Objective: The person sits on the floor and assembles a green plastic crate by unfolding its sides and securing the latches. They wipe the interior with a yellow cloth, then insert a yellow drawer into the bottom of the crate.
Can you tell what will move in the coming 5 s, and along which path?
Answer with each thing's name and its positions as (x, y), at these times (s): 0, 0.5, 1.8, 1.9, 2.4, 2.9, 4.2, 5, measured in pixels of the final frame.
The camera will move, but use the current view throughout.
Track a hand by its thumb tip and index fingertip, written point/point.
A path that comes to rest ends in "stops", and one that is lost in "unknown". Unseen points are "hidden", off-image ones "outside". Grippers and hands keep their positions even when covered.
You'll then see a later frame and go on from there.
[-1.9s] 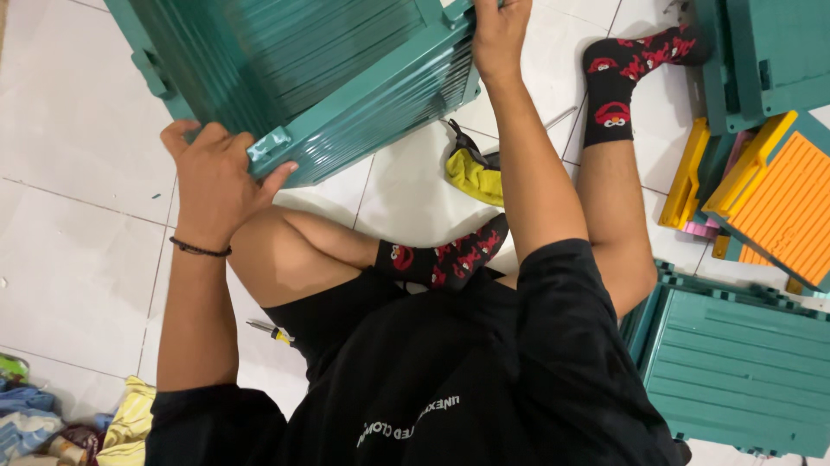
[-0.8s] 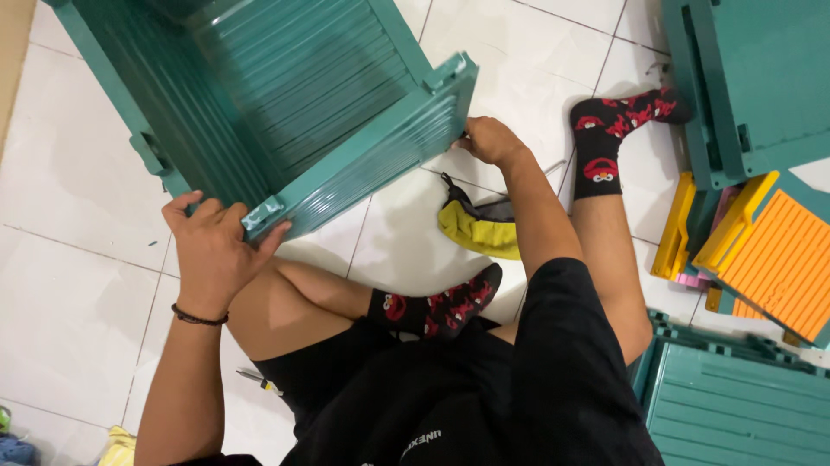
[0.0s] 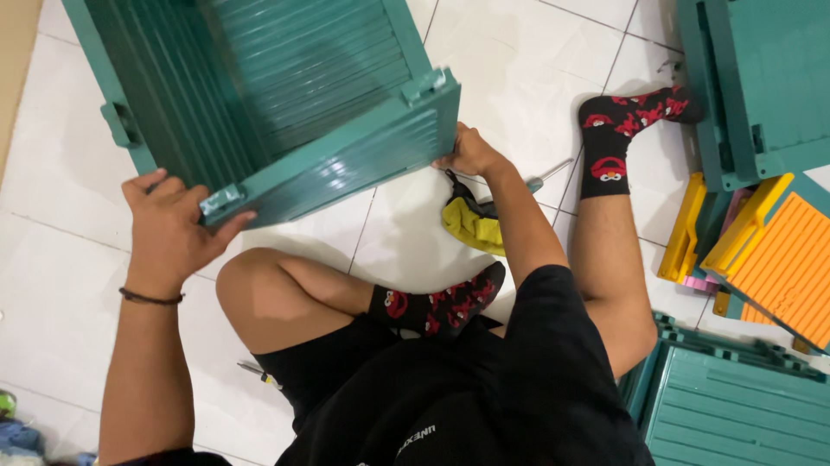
green plastic crate body: (279, 84) (280, 95) (268, 125) (260, 134) (270, 136) (284, 114) (294, 74) (313, 104)
left hand: (250, 215)/(209, 212) (246, 215)/(209, 212) (301, 287)/(243, 237) (303, 292)/(240, 249) (322, 261)/(326, 245) (358, 254)/(354, 252) (70, 78)/(90, 81) (241, 148)/(247, 117)
right hand: (436, 165)/(433, 139) (433, 173)/(428, 132) (366, 216)/(361, 207) (358, 211)/(363, 204) (341, 240)/(358, 215) (349, 242)/(365, 220) (360, 234)/(361, 214) (393, 160)/(444, 133)

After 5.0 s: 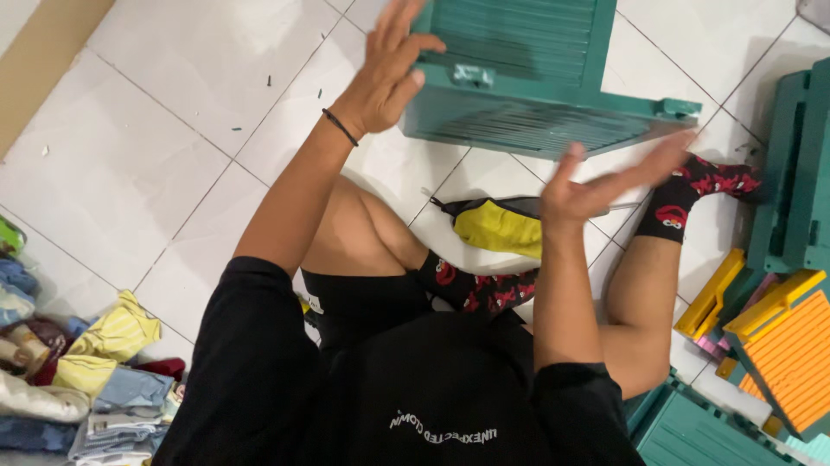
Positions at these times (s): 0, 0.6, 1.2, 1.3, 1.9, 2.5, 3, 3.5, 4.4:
green plastic crate body: (525, 58) (536, 41) (536, 29) (535, 26) (542, 23) (566, 49) (556, 62) (548, 55) (570, 29)
left hand: (425, 72)/(438, 46) (426, 124)/(458, 58) (446, 109)/(468, 58) (445, 105)/(469, 46) (455, 108)/(472, 39) (528, 133)/(516, 107) (517, 117)/(540, 91) (531, 129)/(534, 95) (530, 133)/(533, 96)
right hand: (570, 138)/(651, 130) (445, 118)/(467, 91) (458, 98)/(474, 69) (462, 99)/(476, 61) (465, 95)/(466, 46) (531, 181)/(535, 168) (574, 179)/(569, 168) (564, 168)/(564, 156) (671, 174)/(691, 140)

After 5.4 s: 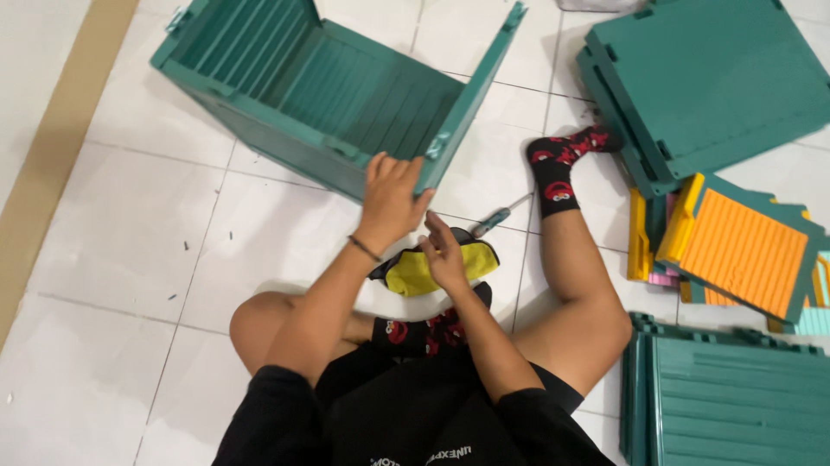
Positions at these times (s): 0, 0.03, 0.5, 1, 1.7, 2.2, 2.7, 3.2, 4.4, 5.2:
green plastic crate body: (340, 97) (342, 96) (360, 129) (401, 176) (373, 134) (382, 106) (378, 98) (371, 207) stops
green ribbed crate lid panel: (707, 80) (707, 80) (707, 80) (707, 80) (707, 80) (692, 108) (703, 99) (769, 67) (362, 61) (355, 77)
left hand: (432, 192)/(420, 159) (429, 196)/(418, 163) (342, 250)/(342, 216) (394, 223)/(389, 181) (477, 176)/(460, 137) (494, 168)/(472, 148) (499, 178)/(481, 158) (451, 188)/(431, 149) (232, 223)/(227, 196) (240, 226)/(239, 205)
right hand: (422, 239)/(434, 214) (431, 242)/(438, 219) (540, 269)/(542, 258) (553, 282)/(555, 271) (621, 251)/(621, 245) (689, 176)/(688, 186) (711, 157)/(704, 158) (792, 187)/(784, 180) (500, 121)/(477, 106) (487, 121)/(465, 102)

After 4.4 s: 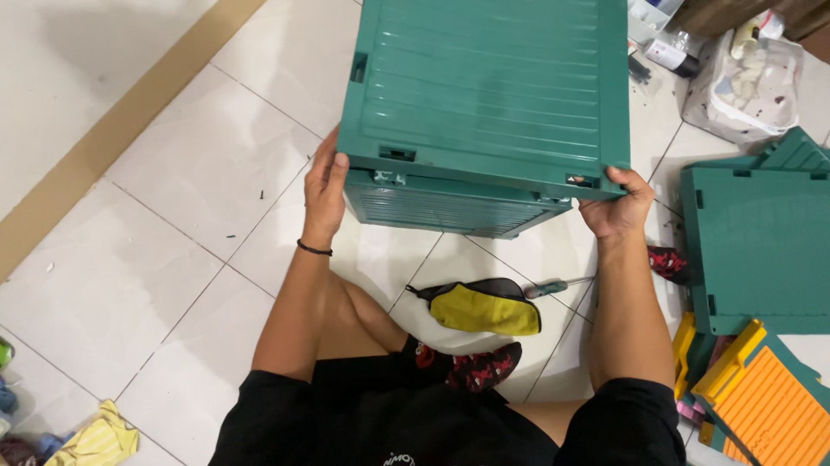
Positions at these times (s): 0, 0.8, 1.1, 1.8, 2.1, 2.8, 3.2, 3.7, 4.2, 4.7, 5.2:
green plastic crate body: (460, 194) (460, 194) (460, 194) (460, 194) (460, 194) (460, 194) (457, 193) (457, 193) (465, 194) (480, 150) (441, 172)
green ribbed crate lid panel: (490, 71) (490, 77) (498, 79) (502, 98) (504, 98) (496, 94) (493, 96) (496, 101) (497, 109) (498, 108) (504, 94)
left hand: (341, 155)/(344, 130) (346, 160)/(350, 142) (347, 155)/(349, 141) (341, 158)/(342, 142) (342, 157)/(333, 138) (374, 179)/(355, 124) (379, 176)/(351, 121) (380, 170)/(354, 118) (386, 178)/(360, 117) (445, 240)/(423, 193) (474, 230)/(460, 188)
right hand: (615, 173)/(597, 151) (603, 167)/(586, 143) (602, 172)/(588, 148) (585, 168)/(599, 138) (594, 176)/(607, 146) (559, 192)/(615, 152) (534, 200)/(560, 177) (547, 194)/(556, 180) (518, 200)/(572, 188) (454, 225)/(471, 186) (503, 217)/(505, 187)

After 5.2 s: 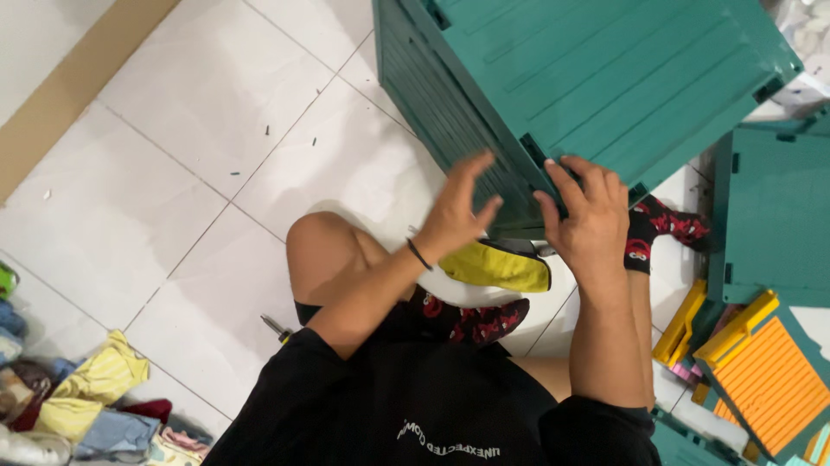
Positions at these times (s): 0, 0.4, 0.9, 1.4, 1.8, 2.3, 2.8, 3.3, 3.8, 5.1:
green plastic crate body: (473, 136) (484, 126) (474, 116) (468, 112) (465, 114) (467, 115) (477, 126) (456, 113) (453, 117) (504, 128)
green ribbed crate lid panel: (590, 58) (610, 74) (599, 77) (593, 73) (594, 77) (592, 81) (616, 53) (587, 44) (589, 56) (569, 66)
left hand: (500, 203)/(492, 154) (504, 150)/(529, 113) (510, 158)/(528, 115) (506, 169)/(503, 134) (505, 160)/(503, 137) (510, 159)/(494, 135) (454, 94)/(417, 38) outside outside (559, 219)/(578, 167)
right hand: (538, 196)/(548, 162) (551, 195)/(551, 165) (544, 187)/(552, 160) (535, 179)/(552, 145) (539, 183)/(549, 150) (542, 183)/(550, 147) (529, 147)/(549, 105) (448, 14)/outside (447, 23)/outside (675, 212)/(689, 200)

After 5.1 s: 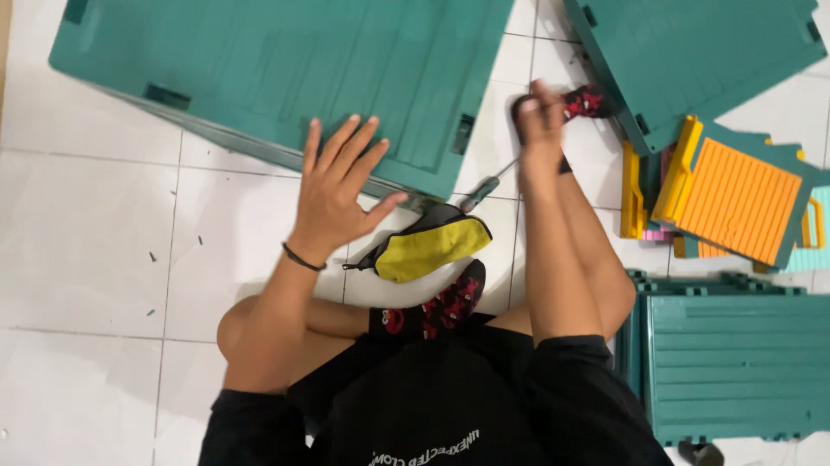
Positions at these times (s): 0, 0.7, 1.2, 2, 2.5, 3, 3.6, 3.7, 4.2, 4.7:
green plastic crate body: (285, 155) (259, 153) (236, 147) (262, 170) (256, 176) (201, 174) (347, 154) (339, 161) (254, 215) (234, 193)
green ribbed crate lid panel: (298, 58) (281, 52) (277, 47) (215, 42) (215, 36) (211, 29) (198, 35) (200, 40) (192, 64) (167, 46)
left hand: (408, 193)/(387, 139) (443, 185)/(426, 136) (400, 196)/(383, 145) (356, 129)/(327, 28) (342, 135)/(340, 54) (323, 180)/(317, 104) (326, 213)/(290, 139) (303, 229)/(274, 149) (157, 218)/(137, 156) (341, 87)/(331, 35)
right hand: (527, 102)/(535, 80) (455, 75)/(494, 23) (468, 103)/(479, 73) (391, 33)/(386, 38) (402, 58)/(391, 52) (361, 142)/(365, 135) (337, 48)/(345, 40) (331, 71)/(345, 59) (360, 184)/(358, 182) (360, 26)/outside

